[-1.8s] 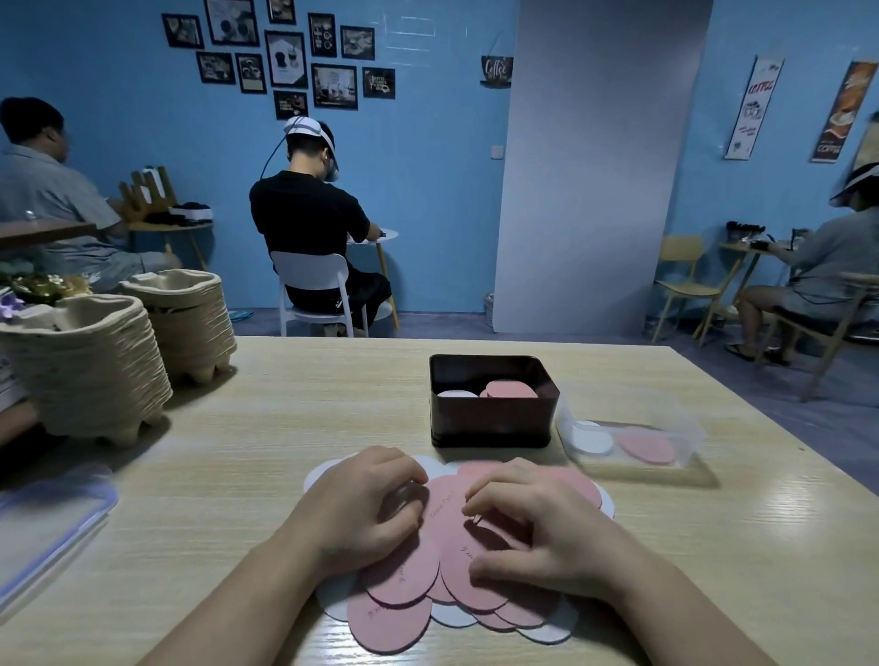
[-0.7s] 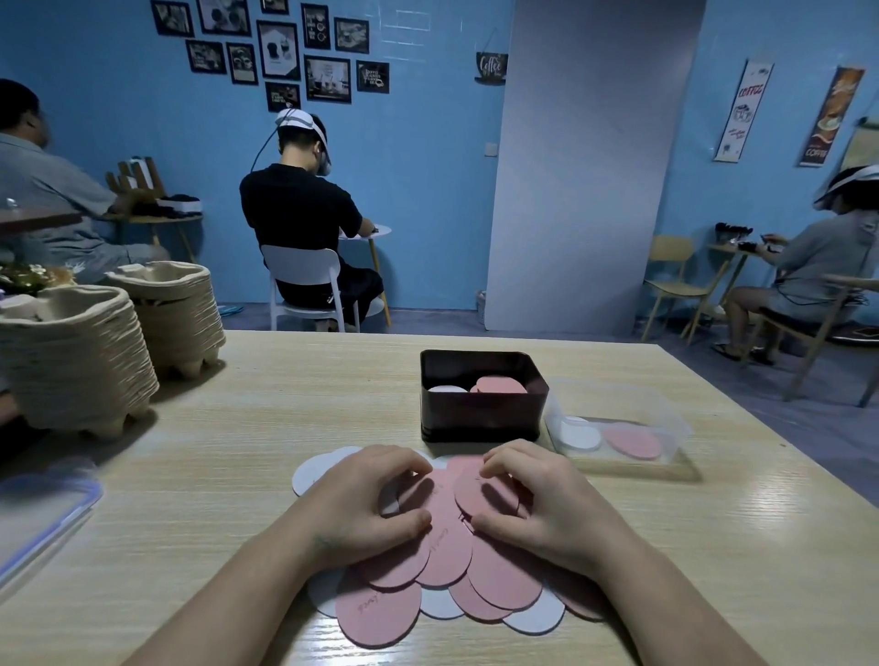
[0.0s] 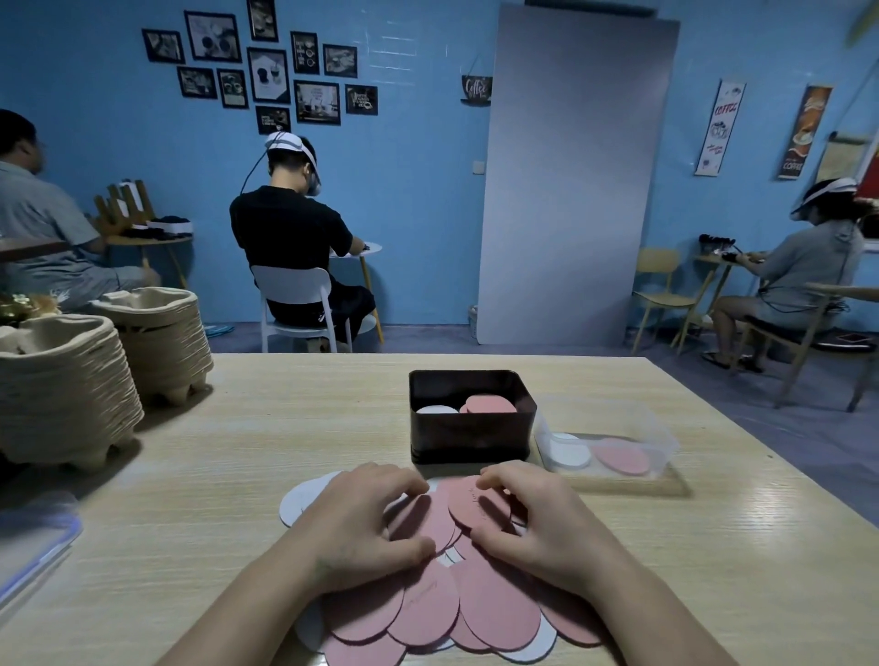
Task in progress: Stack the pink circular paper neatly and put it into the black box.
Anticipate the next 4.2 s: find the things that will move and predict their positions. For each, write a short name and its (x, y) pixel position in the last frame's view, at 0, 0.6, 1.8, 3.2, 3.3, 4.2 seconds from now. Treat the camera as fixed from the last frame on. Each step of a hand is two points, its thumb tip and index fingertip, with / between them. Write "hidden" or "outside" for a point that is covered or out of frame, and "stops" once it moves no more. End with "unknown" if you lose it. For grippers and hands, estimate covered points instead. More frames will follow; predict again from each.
pink paper circle stack: (479, 505) (482, 493) (442, 493) (452, 489) (451, 488) (478, 478)
left hand: (431, 541)/(427, 489) (448, 546)/(433, 486) (435, 524)/(430, 491) (427, 515)/(433, 504) (429, 516)/(433, 504) (416, 508)/(406, 473)
right hand: (473, 531)/(477, 489) (475, 519)/(481, 481) (460, 524)/(468, 507) (455, 530)/(458, 496) (455, 534)/(457, 502) (470, 512)/(483, 490)

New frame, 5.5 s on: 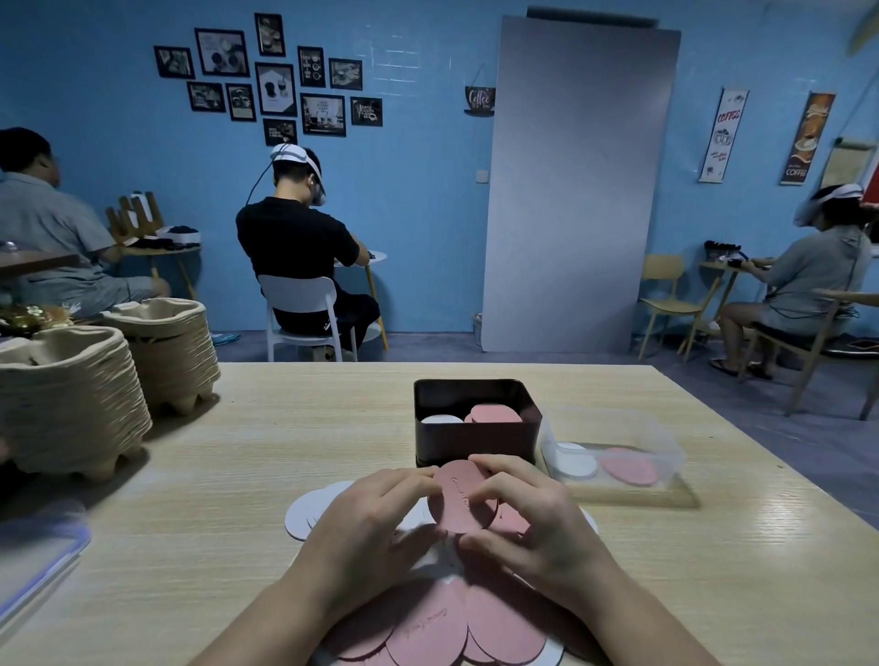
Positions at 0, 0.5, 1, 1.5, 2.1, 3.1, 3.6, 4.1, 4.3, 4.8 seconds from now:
pink paper circle stack: (461, 497) (472, 486) (515, 492) (514, 495) (516, 497) (499, 500) (499, 505) (505, 508) (529, 507) (552, 566)
pink paper circle: hidden hidden hidden (469, 509) (466, 480) hidden hidden hidden hidden hidden
left hand: (443, 526)/(435, 504) (447, 518)/(448, 487) (463, 507)/(458, 495) (460, 520)/(470, 479) (456, 508)/(453, 483) (477, 523)/(473, 504) (479, 533)/(474, 510) (475, 524)/(471, 484) (476, 536)/(473, 504) (516, 665)/(505, 577)
right hand: (464, 534)/(479, 511) (476, 520)/(478, 487) (517, 532)/(529, 506) (513, 536)/(526, 507) (512, 538)/(525, 510) (500, 540)/(523, 510) (499, 548)/(522, 515) (502, 550)/(513, 513) (522, 550)/(535, 511) (546, 620)/(556, 573)

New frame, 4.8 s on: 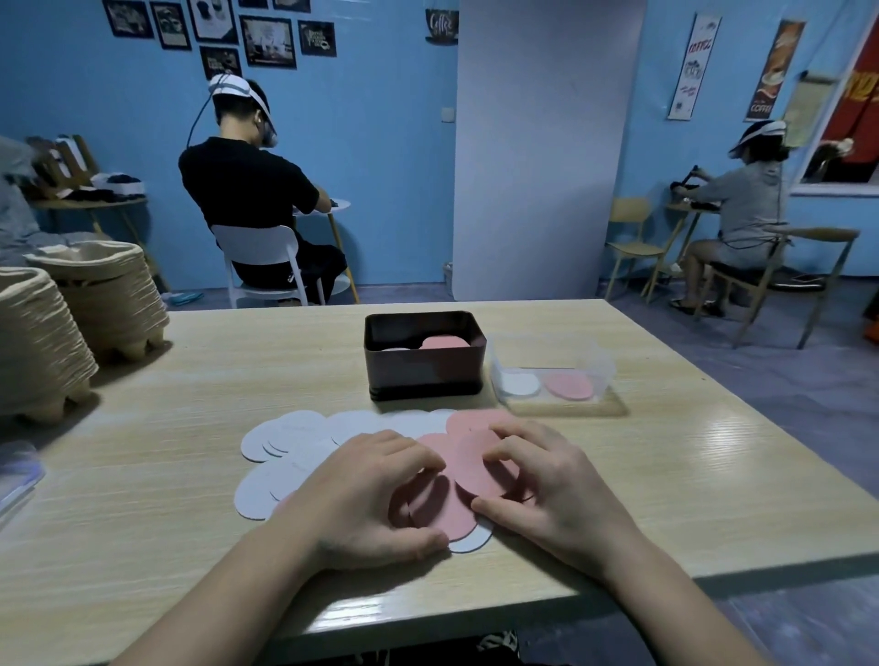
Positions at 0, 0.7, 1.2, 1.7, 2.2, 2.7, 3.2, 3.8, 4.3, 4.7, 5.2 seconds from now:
pink paper circle stack: (483, 463) (498, 452) (472, 460) (464, 463) (470, 471) (467, 468) (392, 460) (396, 466) (406, 455) (395, 454) (396, 461)
pink paper circle: (442, 505) (435, 488) hidden hidden hidden hidden hidden hidden hidden hidden hidden
pink paper circle: hidden hidden hidden hidden hidden hidden hidden (317, 505) (373, 456) hidden hidden
left hand: (448, 541)/(442, 475) (433, 519)/(432, 465) (451, 498)/(444, 457) (442, 496)/(436, 457) (449, 502)/(454, 462) (451, 490)/(447, 464) (366, 488)/(371, 454) (320, 540)/(318, 480) (377, 490)/(365, 466) (382, 498)/(375, 435) (388, 494)/(379, 438)
right hand: (476, 505)/(488, 469) (483, 491)/(497, 459) (475, 503)/(480, 465) (474, 501)/(486, 469) (471, 515)/(488, 482) (469, 513)/(487, 483) (383, 499)/(400, 465) (387, 514)/(397, 468) (391, 497)/(399, 451) (392, 492)/(408, 463) (389, 503)/(413, 472)

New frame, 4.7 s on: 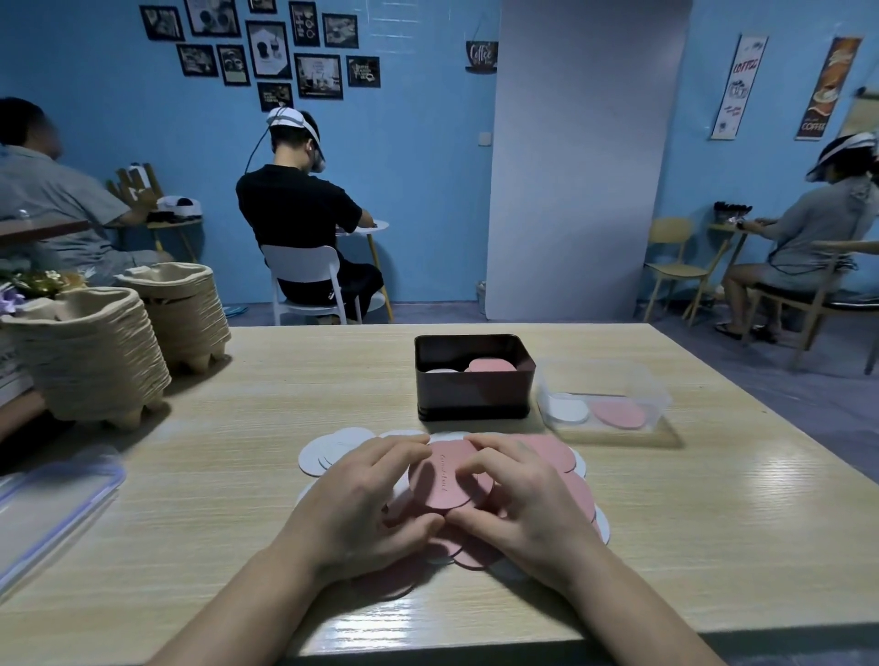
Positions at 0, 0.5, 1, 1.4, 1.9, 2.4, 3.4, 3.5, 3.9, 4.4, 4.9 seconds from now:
pink paper circle stack: (450, 477) (451, 484) (452, 480) (451, 482) (453, 442) (503, 337) (490, 359) stops
left hand: (438, 520)/(430, 457) (445, 517)/(434, 460) (432, 513)/(431, 472) (436, 515)/(434, 471) (444, 467)/(437, 432) (442, 401)/(440, 374) (441, 413)/(443, 368) (442, 412)/(444, 367) (431, 403)/(433, 393) (445, 475)/(443, 472) (441, 471)/(441, 470)
right hand: (448, 514)/(463, 486) (444, 525)/(468, 495) (444, 524)/(462, 493) (442, 526)/(462, 493) (452, 473)/(467, 448) (500, 356)/(515, 344) (490, 367)/(498, 351) (493, 360)/(499, 345) (511, 380)/(516, 368) (519, 484)/(505, 474) (513, 495)/(487, 468)

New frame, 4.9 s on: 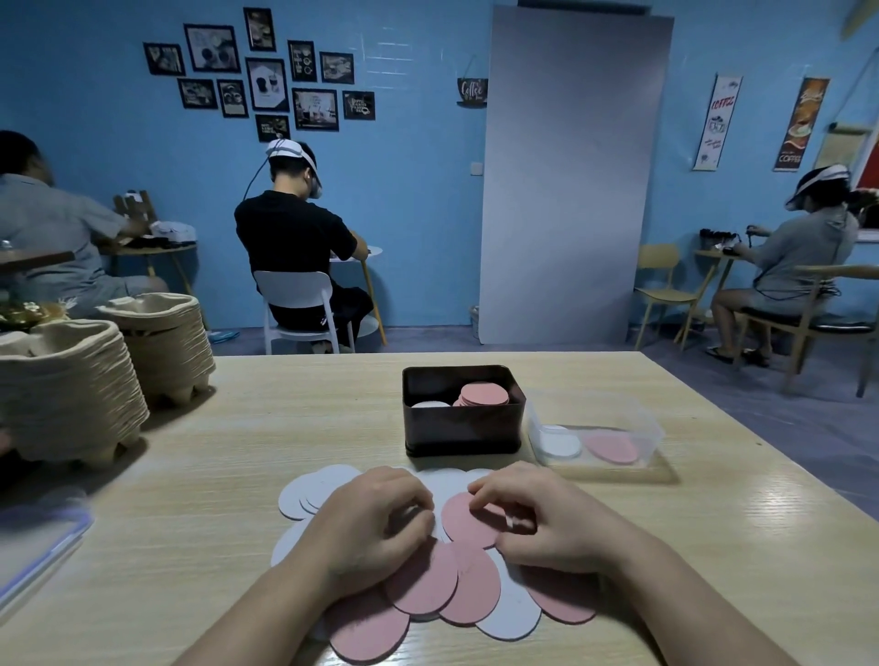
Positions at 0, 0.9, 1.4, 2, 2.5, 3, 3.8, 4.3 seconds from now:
pink paper circle stack: (472, 519) (475, 498) (475, 500) (477, 492) (459, 503) (458, 500) (461, 500) (465, 499)
pink paper circle: (419, 577) (425, 575) (419, 534) (419, 501) (444, 508) hidden hidden hidden
left hand: (428, 515)/(428, 513) (435, 543)/(411, 542) (427, 534)/(414, 511) (432, 531)/(420, 496) (467, 537)/(444, 501) (447, 535)/(438, 483) (454, 535)/(436, 516) (455, 524)/(439, 511)
right hand: (503, 539)/(476, 510) (490, 529)/(490, 500) (489, 532)/(490, 504) (491, 524)/(496, 501) (465, 535)/(461, 507) (474, 527)/(476, 512) (459, 546)/(470, 509) (463, 535)/(479, 509)

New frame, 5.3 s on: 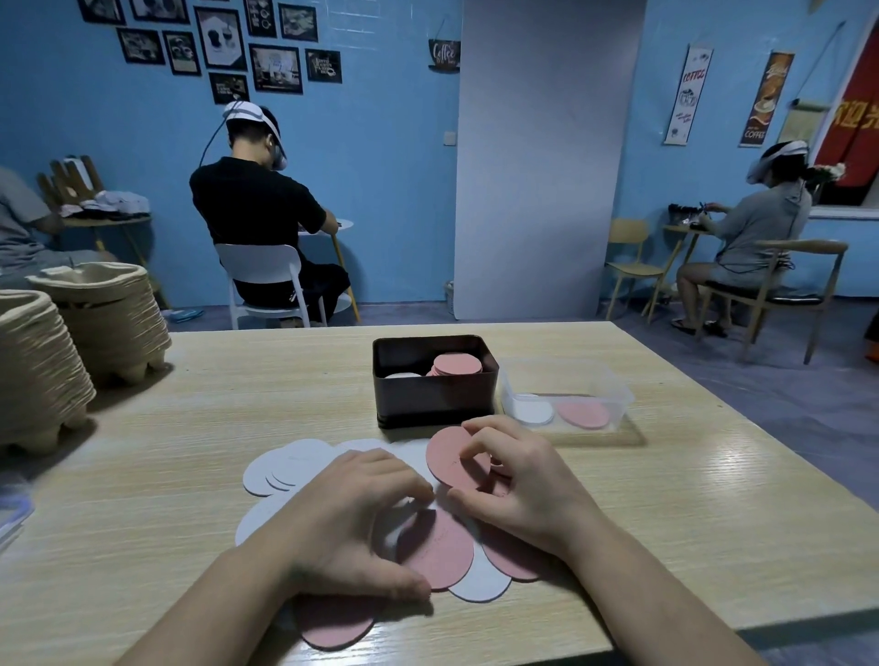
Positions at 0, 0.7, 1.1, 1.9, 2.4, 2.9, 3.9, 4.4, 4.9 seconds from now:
pink paper circle stack: (457, 457) (468, 447) (465, 450) (437, 468) (436, 472) (429, 509) (432, 521) (417, 519) (415, 528)
pink paper circle: (434, 549) (404, 466) (406, 461) hidden hidden hidden hidden hidden hidden
pink paper circle: (335, 615) (335, 615) (335, 615) (335, 615) (335, 615) (335, 615) (379, 540) (396, 529) hidden
left hand: (432, 595)/(432, 503) (405, 498)/(387, 467) (405, 489)/(389, 466) (421, 504)/(411, 470) (420, 505)/(410, 484) (373, 523)/(375, 489) (385, 571)/(370, 528) (397, 575)/(388, 494) (411, 578)/(398, 503)
right hand: (450, 492)/(467, 462) (455, 480)/(473, 455) (457, 481)/(468, 454) (439, 502)/(455, 479) (435, 512)/(453, 488) (425, 551)/(435, 515) (418, 568)/(421, 509) (424, 562)/(438, 539) (412, 579)/(426, 532)

